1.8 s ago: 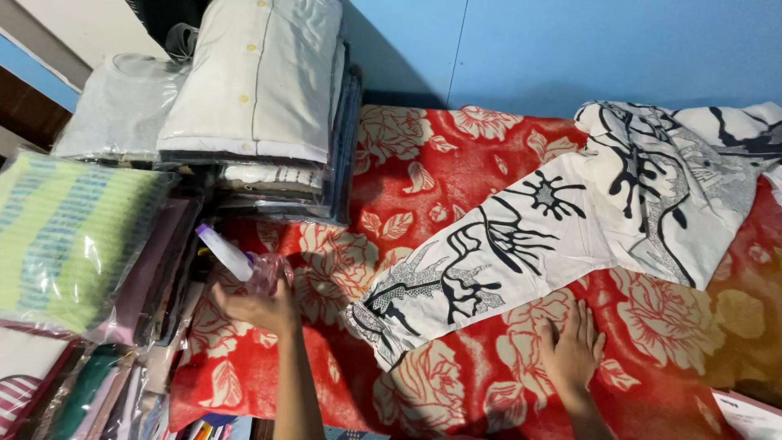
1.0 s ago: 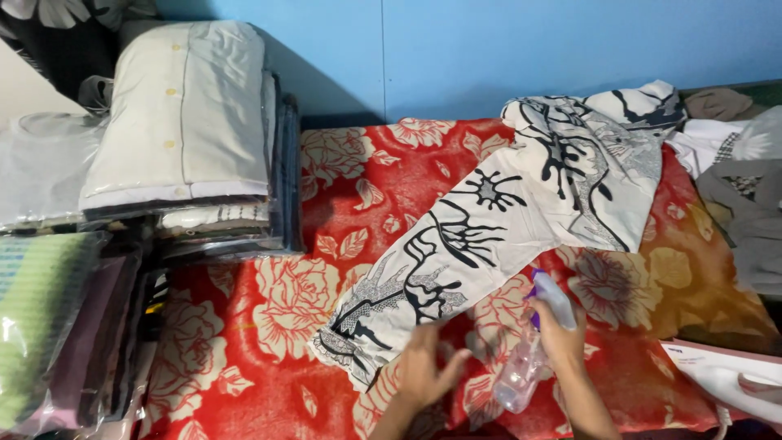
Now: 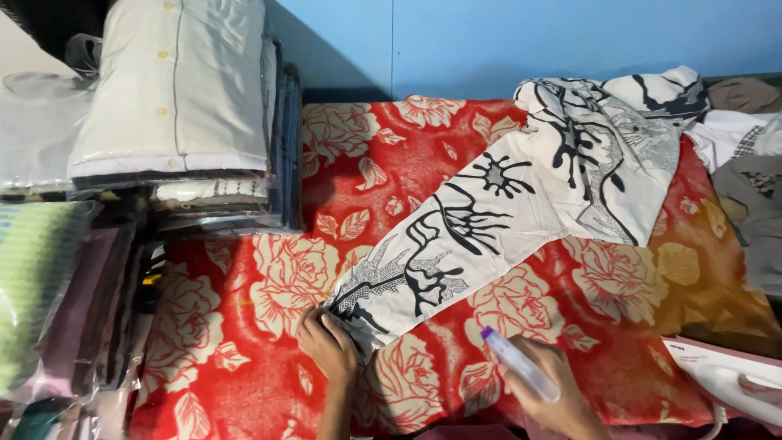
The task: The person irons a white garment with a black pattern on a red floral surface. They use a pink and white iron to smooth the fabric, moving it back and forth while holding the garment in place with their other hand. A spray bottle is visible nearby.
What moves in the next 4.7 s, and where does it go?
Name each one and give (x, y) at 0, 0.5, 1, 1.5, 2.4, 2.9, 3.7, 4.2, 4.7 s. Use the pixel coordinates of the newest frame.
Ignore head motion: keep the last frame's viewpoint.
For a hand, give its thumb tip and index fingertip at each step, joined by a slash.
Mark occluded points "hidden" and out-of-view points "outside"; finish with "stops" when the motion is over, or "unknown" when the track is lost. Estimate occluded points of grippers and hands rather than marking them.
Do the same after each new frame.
clear spray bottle with purple nozzle: (528, 373) (597, 366) (475, 317) (250, 285) (251, 292) stops
pink and white iron: (736, 381) (736, 381) (736, 381) (769, 379) (544, 224) (539, 241) (520, 242) (505, 248) (484, 259)
left hand: (322, 317)/(321, 310) (315, 322)/(311, 313) (499, 351)/(488, 318) (327, 283)/(304, 262) (414, 339)/(375, 298) (347, 320)/(314, 339) (331, 332)/(322, 346) stops
right hand: (503, 368)/(497, 362) (591, 334)/(578, 349) (506, 324)/(530, 300) (654, 346)/(671, 332) (538, 221)/(535, 204) (538, 252)/(531, 236) (526, 238)/(519, 229) (511, 239)/(507, 241) (487, 256)/(480, 251)

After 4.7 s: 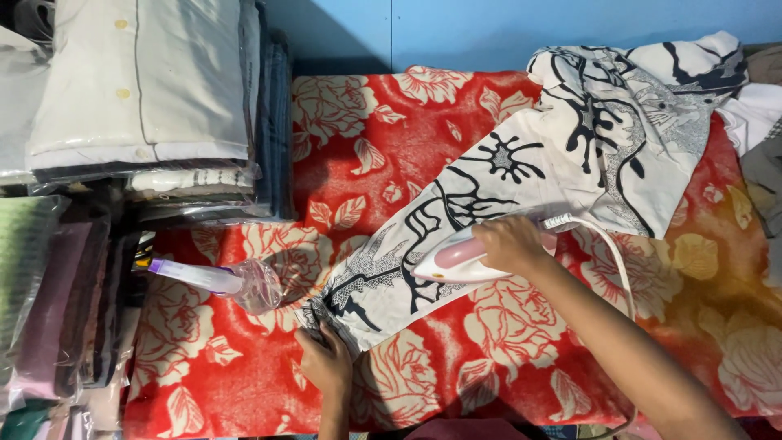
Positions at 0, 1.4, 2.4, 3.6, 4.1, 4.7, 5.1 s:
pink and white iron: (480, 254) (410, 256) (384, 269) (371, 271) (373, 271) (470, 246) (458, 275)
left hand: (321, 325)/(315, 339) (312, 319)/(287, 310) (308, 326)/(305, 316) (308, 327)/(305, 313) (308, 328)/(302, 313) (310, 333)/(301, 313) (323, 325)/(290, 324)
right hand: (489, 244)/(481, 239) (423, 242)/(412, 240) (394, 254)/(386, 251) (381, 258)/(378, 257) (379, 251)/(377, 251) (490, 225)/(486, 227) (467, 272)/(463, 252)

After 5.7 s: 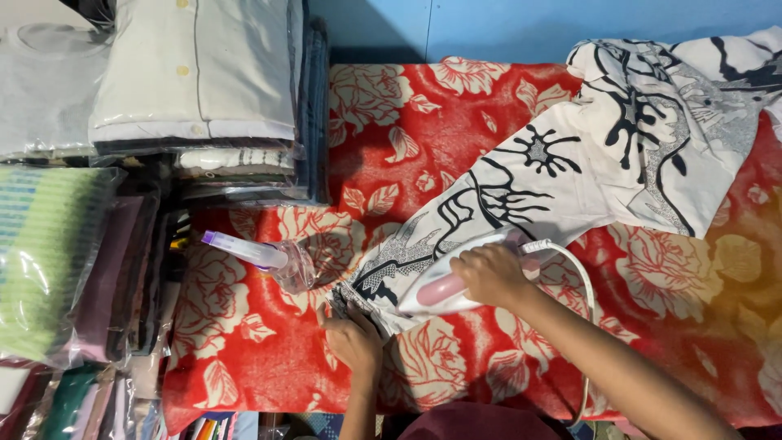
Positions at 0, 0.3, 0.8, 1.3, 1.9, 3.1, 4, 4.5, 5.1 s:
pink and white iron: (464, 279) (461, 267) (405, 293) (403, 300) (404, 298) (407, 296) (432, 284) (458, 272) (493, 264)
left hand: (347, 305)/(324, 307) (349, 304)/(324, 304) (347, 312)/(334, 293) (344, 313)/(335, 291) (349, 312)/(335, 286) (352, 311)/(338, 285) (389, 302)/(367, 274) (390, 303)/(367, 274) unknown
right hand: (470, 271)/(461, 269) (465, 259)/(466, 249) (375, 280)/(374, 255) (375, 289)/(368, 267) (375, 286)/(372, 263) (378, 287)/(367, 263) (404, 264)/(400, 244) (434, 251)/(434, 230) (475, 238)/(472, 212)

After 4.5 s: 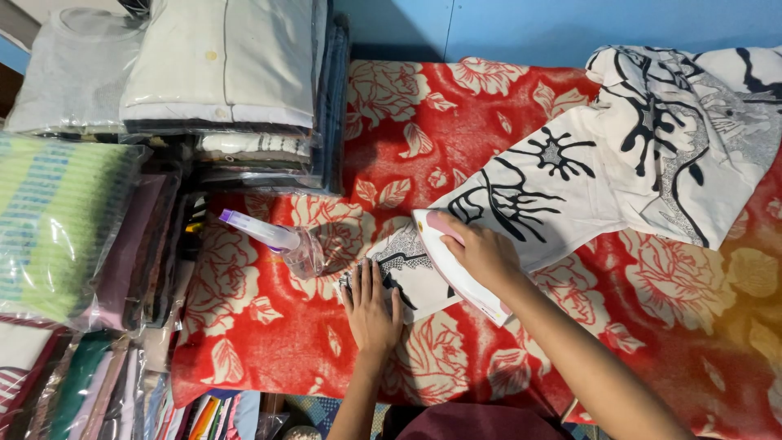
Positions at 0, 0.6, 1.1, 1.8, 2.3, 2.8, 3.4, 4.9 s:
pink and white iron: (467, 263) (502, 256) (478, 265) (471, 246) (559, 262) (602, 227) (591, 171) (535, 216)
right hand: (444, 240)/(444, 220) (486, 230)/(484, 205) (456, 255)/(449, 235) (451, 221)/(443, 200) (546, 242)/(530, 215) (596, 193)/(598, 177) (593, 128)/(598, 115) (521, 192)/(511, 166)

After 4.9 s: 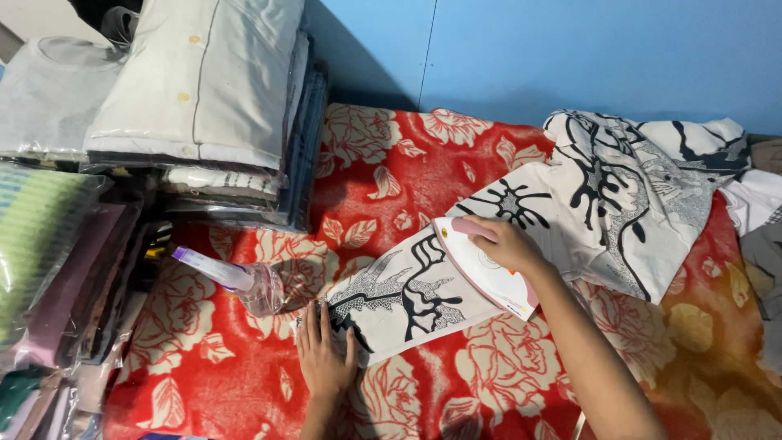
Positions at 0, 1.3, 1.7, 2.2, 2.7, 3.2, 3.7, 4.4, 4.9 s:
pink and white iron: (489, 263) (462, 273) (458, 274) (454, 270) (452, 275) (455, 285) (473, 287) (485, 279) (480, 272)
right hand: (476, 239)/(468, 214) (443, 252)/(437, 229) (438, 254)/(432, 233) (439, 241)/(437, 221) (434, 249)/(426, 225) (436, 264)/(428, 241) (457, 258)/(456, 236) (471, 247)/(470, 228) (468, 238)/(469, 220)

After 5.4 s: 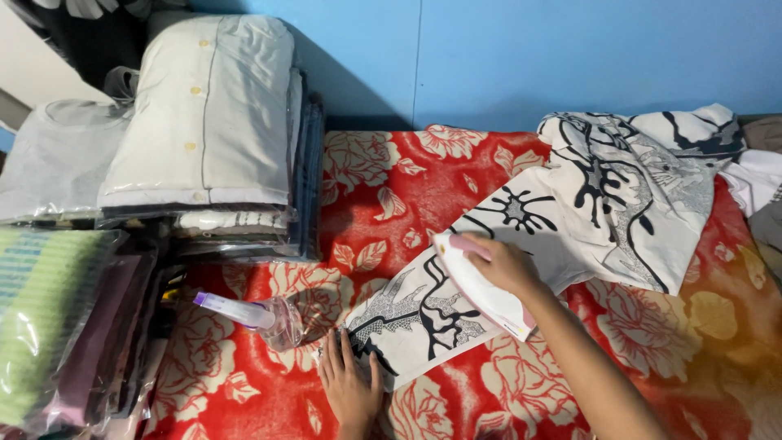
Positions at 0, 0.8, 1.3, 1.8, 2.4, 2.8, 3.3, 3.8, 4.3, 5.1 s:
pink and white iron: (486, 282) (482, 281) (494, 278) (502, 296) (481, 273) (479, 283) (492, 304) (457, 319) (425, 328) (416, 338)
left hand: (373, 355)/(343, 330) (375, 353)/(344, 328) (376, 351)/(346, 326) (405, 341)/(373, 312) (406, 338)/(377, 309) (406, 337)/(378, 309) (402, 338)/(368, 312) (367, 357)/(335, 335) (361, 358)/(332, 337) (360, 359)/(332, 340)
right hand: (472, 256)/(458, 236) (468, 256)/(461, 235) (479, 247)/(476, 226) (482, 271)/(474, 248) (464, 246)/(459, 226) (464, 261)/(455, 235) (480, 289)/(465, 261) (432, 308)/(425, 285) (397, 315)/(391, 289) (389, 331)/(380, 302)

